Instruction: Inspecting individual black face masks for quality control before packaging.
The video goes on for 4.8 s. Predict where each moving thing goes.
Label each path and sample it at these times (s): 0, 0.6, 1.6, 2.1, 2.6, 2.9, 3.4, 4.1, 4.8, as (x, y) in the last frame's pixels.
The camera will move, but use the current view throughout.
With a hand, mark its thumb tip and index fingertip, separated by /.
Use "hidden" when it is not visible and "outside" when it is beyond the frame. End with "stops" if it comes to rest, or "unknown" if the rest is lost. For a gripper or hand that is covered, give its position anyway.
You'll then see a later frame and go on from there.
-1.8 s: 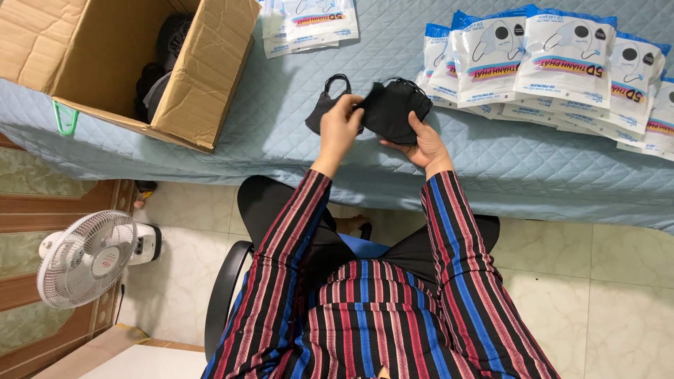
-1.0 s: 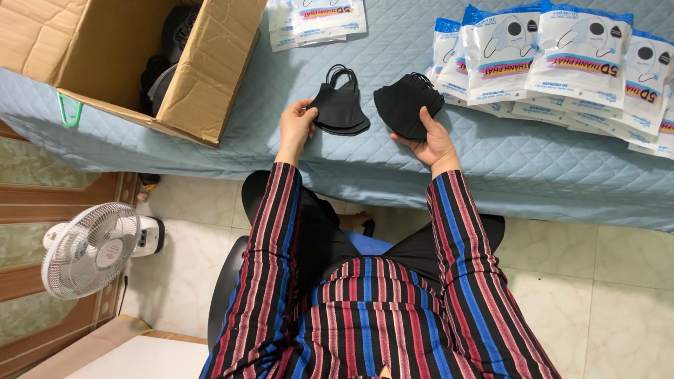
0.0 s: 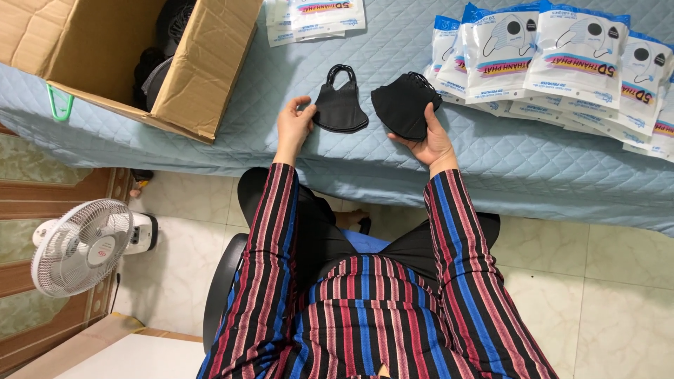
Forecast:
black face mask: hidden hidden (404, 104) (339, 94) (339, 105) stops
left hand: (314, 106)/(310, 98) (311, 107)/(311, 98) (369, 111)/(370, 102) (317, 103)/(311, 93) (321, 112)/(315, 99) (323, 112)/(315, 100) (317, 106)/(309, 95) (383, 111)/(371, 82) (372, 107)/(377, 98)
right hand: (431, 99)/(404, 100) (416, 107)/(401, 101) (413, 112)/(404, 100) (416, 107)/(406, 98) (415, 108)/(405, 99) stops

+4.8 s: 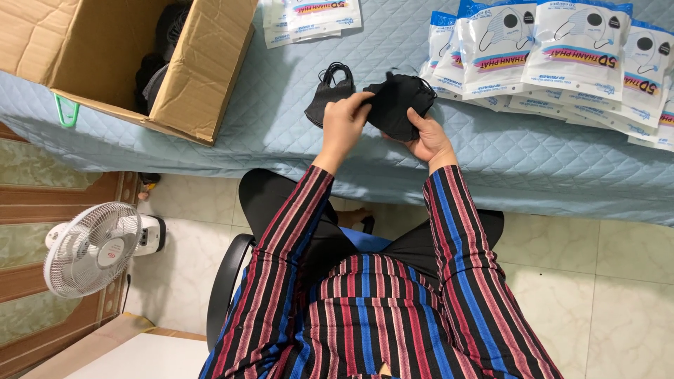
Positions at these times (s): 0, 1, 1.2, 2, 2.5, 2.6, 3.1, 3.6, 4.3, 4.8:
black face mask: (391, 100) (330, 105) (329, 104) (325, 101) (325, 101) (325, 101) (325, 101) (325, 101) hidden hidden
black face mask: hidden hidden hidden hidden hidden hidden hidden (390, 93) (333, 99) (343, 106)
left hand: (368, 105)/(372, 96) (318, 111)/(313, 97) (315, 110)/(309, 97) (344, 135)/(306, 82) (347, 117)/(313, 80) (359, 112)/(333, 78) (385, 122)/(373, 86) (373, 110)/(378, 104) (315, 103)/(312, 93) (320, 105)/(302, 83)

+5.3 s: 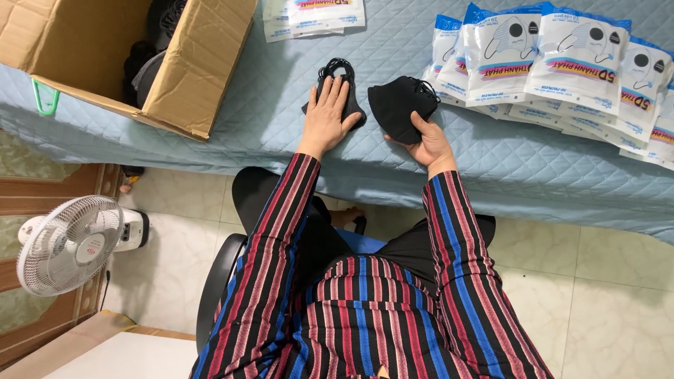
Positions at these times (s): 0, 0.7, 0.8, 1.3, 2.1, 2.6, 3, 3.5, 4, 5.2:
black face mask: hidden hidden hidden hidden (367, 96) (338, 109) (329, 112) stops
left hand: (362, 114)/(348, 82) (349, 99)/(346, 77) (353, 96)/(351, 78) (378, 107)/(372, 83) (311, 90)/(306, 84) (311, 107)/(306, 94) (316, 108)/(299, 87) (360, 114)/(346, 85) (348, 113)/(314, 72) (340, 128)/(312, 78)

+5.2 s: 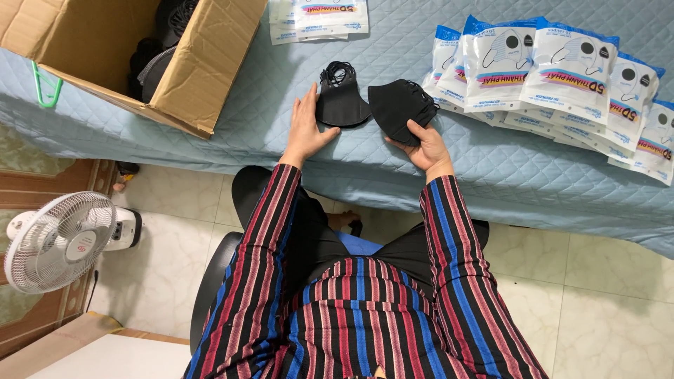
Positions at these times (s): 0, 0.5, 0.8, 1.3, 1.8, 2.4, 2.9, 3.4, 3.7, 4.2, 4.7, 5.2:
stack of black face masks: (401, 111) (399, 111) (399, 111) (400, 113) (402, 111) (403, 110) (403, 110) (406, 110) (417, 116) (420, 135) (416, 133) (416, 133)
black face mask: hidden hidden hidden (394, 102) (338, 68) (341, 100) stops
left hand: (342, 132)/(316, 82) (350, 112)/(332, 78) (379, 112)/(366, 80) (369, 109)/(368, 105) (314, 79)/(310, 68) (320, 108)/(315, 94) (345, 118)/(314, 74) (338, 126)/(308, 78) (339, 123)/(308, 79) (340, 130)/(310, 83) stops
right hand: (407, 121)/(405, 104) (405, 123)/(402, 104) (402, 124)/(401, 104) (402, 123)/(400, 106) (406, 121)/(402, 105) (406, 120)/(405, 103) (406, 120)/(403, 104) (409, 120)/(407, 104) (418, 125)/(418, 111) (415, 143)/(428, 131) (406, 139)/(420, 130) (414, 136)/(422, 133)

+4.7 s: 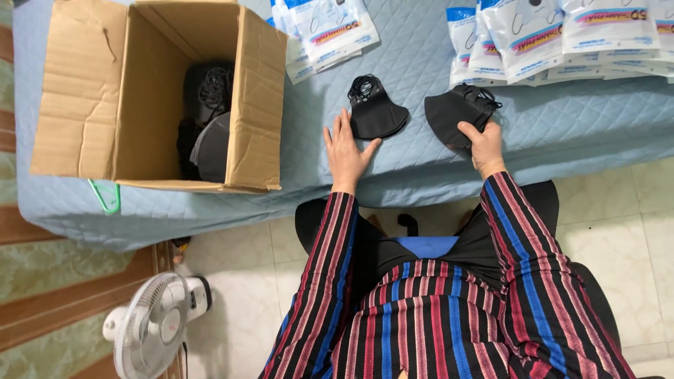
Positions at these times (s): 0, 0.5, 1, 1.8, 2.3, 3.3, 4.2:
stack of black face masks: (459, 116) (456, 115) (455, 112) (466, 105) (468, 108) (444, 115) (432, 123)
left hand: (381, 138)/(343, 107) (380, 139)/(343, 110) (413, 164)/(426, 158) (433, 202)/(444, 193) (430, 207)/(430, 205) (299, 175)/(297, 148) (310, 170)/(301, 146)
right hand: (452, 125)/(461, 111) (456, 119)/(462, 113) (453, 115)/(458, 109) (465, 108)/(472, 105) (464, 112)/(470, 105) (443, 120)/(442, 107) (437, 129)/(436, 113)

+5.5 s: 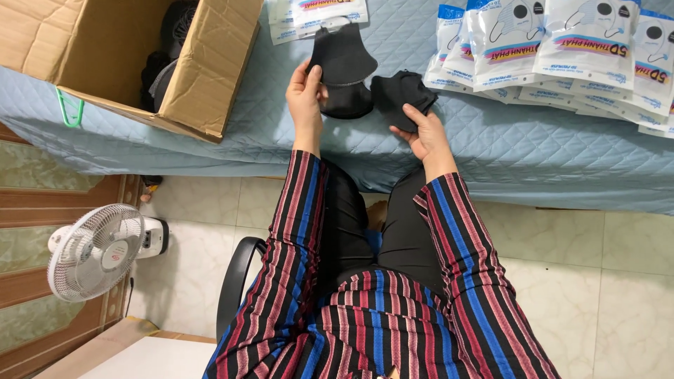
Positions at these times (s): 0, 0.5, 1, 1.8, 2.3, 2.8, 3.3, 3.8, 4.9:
stack of black face masks: (402, 100) (408, 99) (409, 102) (414, 103) (404, 107) (405, 110) (418, 107) (425, 96) (395, 110)
black face mask: (341, 57) (344, 91) (363, 103) (363, 103) (363, 103) (363, 103) hidden hidden hidden
black face mask: hidden hidden hidden hidden hidden hidden (382, 91) (368, 101) (365, 89)
left hand: (317, 67)/(315, 59) (322, 96)/(314, 86) (350, 89)/(319, 66) (350, 97)/(318, 70) (350, 102)/(327, 70) (386, 114)/(376, 93) (355, 96)/(355, 93) (345, 105)/(345, 99) (373, 107)/(366, 93)
right hand: (404, 106)/(406, 101) (411, 104)/(415, 101) (411, 108)/(412, 100) (415, 110)/(414, 104) (409, 114)/(408, 106) (402, 118)/(406, 106) (416, 106)/(413, 103) (431, 101)/(427, 98) (402, 118)/(400, 108)

